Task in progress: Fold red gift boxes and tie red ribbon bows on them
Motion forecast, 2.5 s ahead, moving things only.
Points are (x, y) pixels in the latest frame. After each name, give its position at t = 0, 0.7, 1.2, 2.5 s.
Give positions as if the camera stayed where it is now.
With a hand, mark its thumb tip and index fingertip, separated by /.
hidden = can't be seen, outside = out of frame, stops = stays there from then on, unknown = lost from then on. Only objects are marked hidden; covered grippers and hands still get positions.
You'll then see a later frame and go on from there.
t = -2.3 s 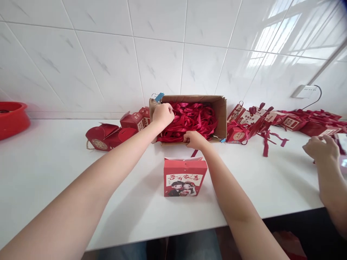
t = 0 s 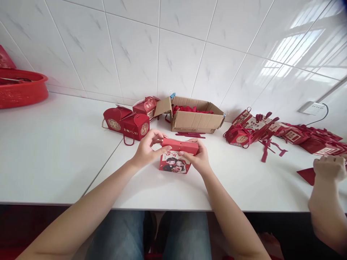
red gift box with cartoon couple: (177, 156) (176, 160) (179, 158) (203, 144)
short red ribbon: hidden hidden (163, 146) (163, 137)
left hand: (172, 150)/(165, 140) (170, 145)/(170, 146) (161, 134)/(165, 137) (173, 148)/(172, 150)
right hand: (179, 153)/(187, 145) (181, 151)/(187, 145) (191, 143)/(192, 145) (214, 135)/(215, 140)

